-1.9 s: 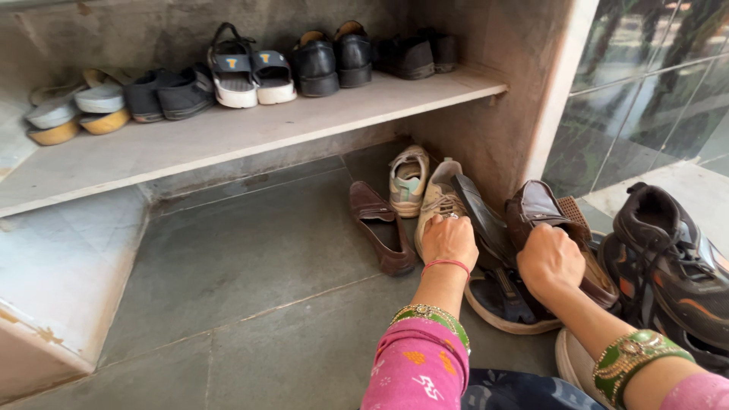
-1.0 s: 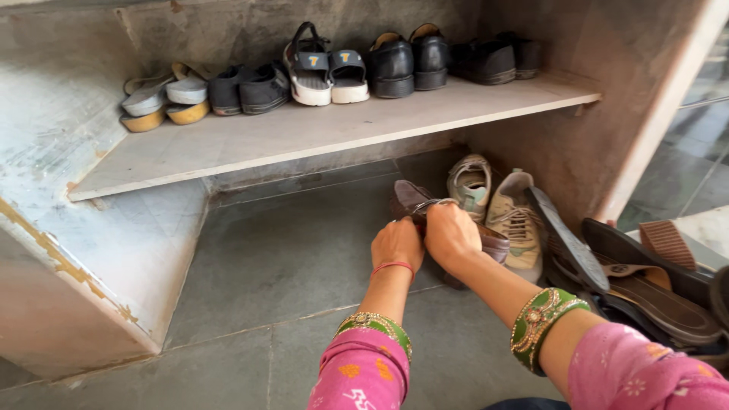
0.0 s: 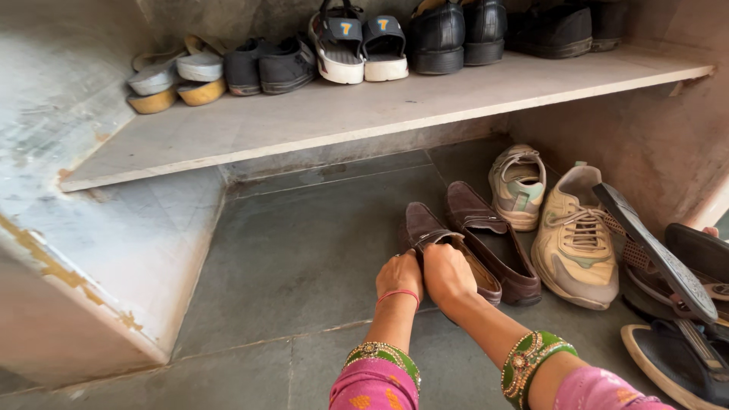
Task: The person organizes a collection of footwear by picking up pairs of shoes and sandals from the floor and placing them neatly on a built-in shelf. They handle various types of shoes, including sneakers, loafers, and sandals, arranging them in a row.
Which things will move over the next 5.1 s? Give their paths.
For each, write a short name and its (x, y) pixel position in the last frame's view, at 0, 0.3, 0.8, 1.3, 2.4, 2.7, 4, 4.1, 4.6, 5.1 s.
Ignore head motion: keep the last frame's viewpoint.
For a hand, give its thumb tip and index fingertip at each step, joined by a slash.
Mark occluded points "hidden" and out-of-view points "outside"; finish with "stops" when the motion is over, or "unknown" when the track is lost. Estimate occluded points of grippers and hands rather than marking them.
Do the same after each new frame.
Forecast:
brown loafer with tan insole: (449, 248) (447, 247) (441, 245) (444, 245) (447, 246) (447, 246) (459, 257) stops
brown loafer with dark insole: (492, 241) (492, 241) (492, 241) (528, 227) (573, 224) (588, 223) (648, 225) (643, 224) (599, 233) (630, 229)
left hand: (410, 267)/(413, 261) (414, 266)/(417, 259) (424, 259)/(423, 263) (457, 269)/(456, 271) (475, 289)/(475, 289) (476, 290)/(475, 288) (503, 303)/(495, 305) (505, 316)/(494, 312) (488, 309)/(481, 308) (485, 300)/(484, 306)
right hand: (435, 262)/(433, 264) (436, 261)/(433, 262) (447, 260)/(442, 260) (485, 270)/(483, 262) (497, 298)/(486, 270) (495, 295)/(486, 270) (519, 308)/(507, 270) (523, 312)/(508, 266) (528, 310)/(529, 297) (524, 297)/(524, 288)

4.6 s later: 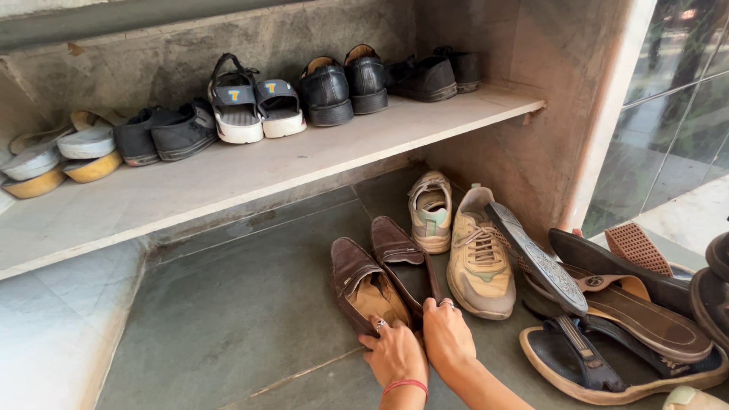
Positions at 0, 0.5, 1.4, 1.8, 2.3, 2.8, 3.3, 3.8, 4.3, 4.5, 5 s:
brown loafer with tan insole: (368, 290) (363, 288) (263, 311) (210, 342) (172, 376) (109, 384) outside outside outside outside outside
brown loafer with dark insole: (406, 268) (404, 269) (344, 258) (322, 267) (324, 296) (298, 278) (279, 275) (201, 207) (116, 152) (93, 161) (27, 170)
left hand: (398, 332)/(394, 331) (392, 324)/(394, 330) (330, 291)/(321, 283) (292, 300)/(297, 299) (269, 308)/(275, 304) (230, 308)/(244, 308) (183, 320)/(188, 313) (75, 282)/(92, 274) (11, 248)/outside (18, 257)/outside outside
right hand: (434, 325)/(433, 313) (426, 315)/(425, 306) (360, 291)/(368, 280) (349, 290)/(353, 282) (328, 295)/(345, 280) (296, 305)/(322, 273) (272, 315)/(305, 264) (200, 283)/(260, 210) (127, 236)/(170, 181) (97, 239)/(138, 189) (33, 221)/(59, 189)

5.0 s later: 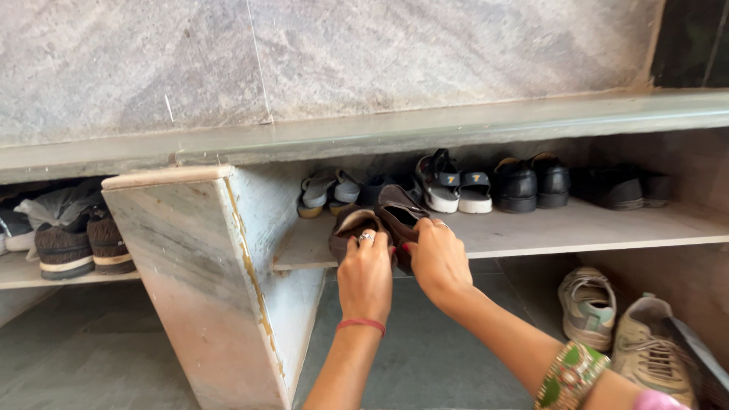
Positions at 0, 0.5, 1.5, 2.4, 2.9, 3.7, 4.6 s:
brown loafer with tan insole: (353, 230) (325, 226) (320, 230) (315, 230) (315, 228) (311, 237) (311, 237)
brown loafer with dark insole: (402, 216) (371, 218) (370, 222) (365, 220) (364, 222) stops
left hand: (391, 247)/(381, 246) (357, 237)/(350, 233) (337, 238)/(337, 238) (333, 248)/(326, 240) (335, 243)/(327, 239) (354, 245)/(349, 227) (409, 255)/(404, 240)
right hand: (411, 244)/(419, 230) (379, 242)/(386, 233) (361, 257)/(380, 231) (364, 263)/(361, 238) (364, 265)/(361, 235) (375, 265)/(374, 232) (422, 272)/(415, 250)

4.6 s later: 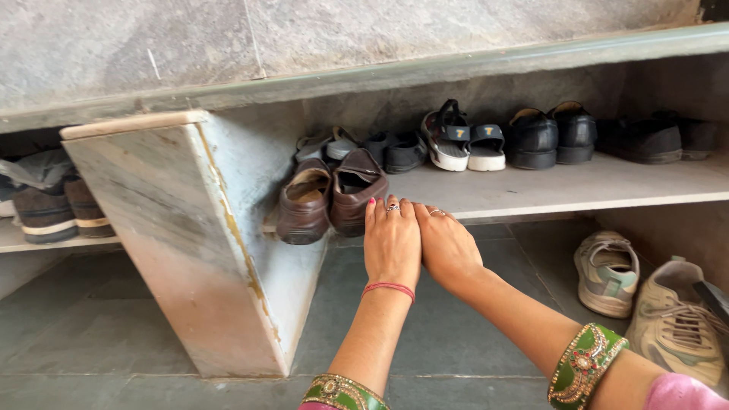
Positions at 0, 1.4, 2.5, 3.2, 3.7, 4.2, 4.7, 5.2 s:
pink toe-loop sandal with grey sole: (714, 302) (714, 302) (714, 302) outside outside outside outside outside
left hand: (408, 217)/(402, 201) (541, 243)/(528, 221) (691, 309)/(679, 293) (706, 326)/(697, 323) (720, 328)/(720, 299) outside outside outside/(725, 314)
right hand: (422, 236)/(415, 212) (562, 263)/(557, 230) outside/(724, 301) outside outside outside outside outside

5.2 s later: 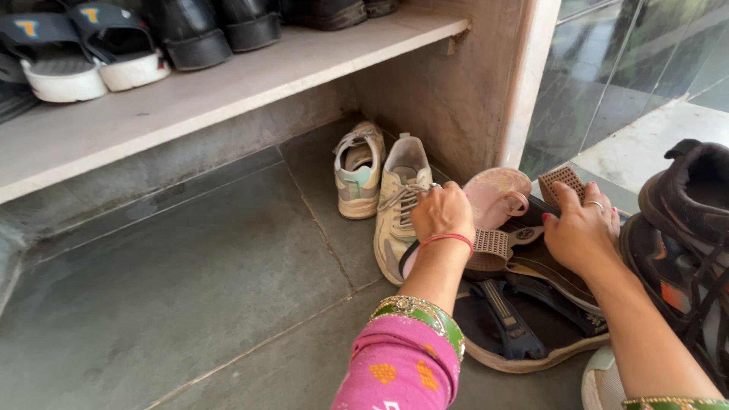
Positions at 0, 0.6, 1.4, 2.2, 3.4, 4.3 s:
pink toe-loop sandal with grey sole: (481, 216) (477, 211) (422, 224) (437, 224) (423, 240) (327, 272)
pink sandal with perforated strap: (565, 194) (540, 204) (497, 236) (486, 225) (489, 227) (425, 240)
left hand: (456, 194)/(451, 199) (442, 195)/(438, 202) (403, 217)/(390, 219) (440, 264)/(396, 229) (415, 271)/(402, 268) (351, 283)/(344, 289)
right hand: (547, 217)/(560, 181) (555, 205)/(539, 201) (466, 236)/(454, 217) (474, 268)/(505, 228) (469, 264)/(506, 248) (422, 283)/(456, 246)

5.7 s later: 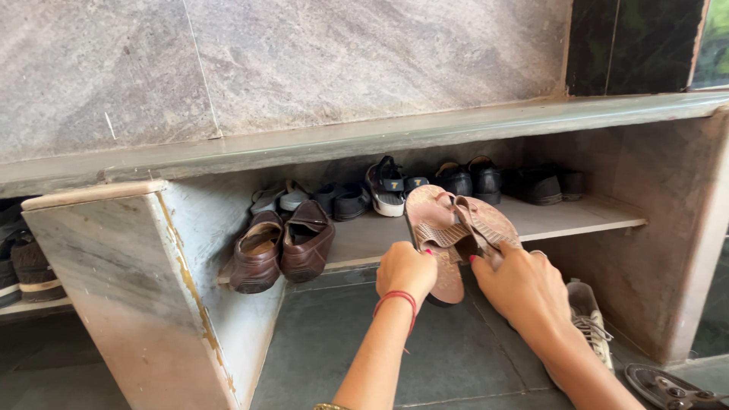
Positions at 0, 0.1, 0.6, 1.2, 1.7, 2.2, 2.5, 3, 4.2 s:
pink toe-loop sandal with grey sole: (435, 233) (425, 235) (378, 237) (358, 233) (355, 227) (357, 223) (359, 223) (359, 231) (356, 226)
pink sandal with perforated strap: (487, 228) (474, 228) (418, 224) (390, 222) (389, 223) (391, 220) (395, 221) (396, 227) (394, 228)
left hand: (428, 251)/(419, 258) (416, 251)/(407, 258) (376, 248)/(370, 255) (361, 244)/(354, 250) (356, 238)/(343, 236) (359, 234)/(344, 228) (370, 244)/(352, 228) (393, 289)/(371, 243) (386, 265)/(366, 239)
right hand: (478, 258)/(498, 258) (464, 258)/(485, 257) (412, 248)/(433, 250) (386, 244)/(405, 245) (387, 240)/(402, 233) (392, 247)/(405, 239) (394, 255)/(406, 236) (405, 262)/(406, 227) (406, 267)/(398, 231)

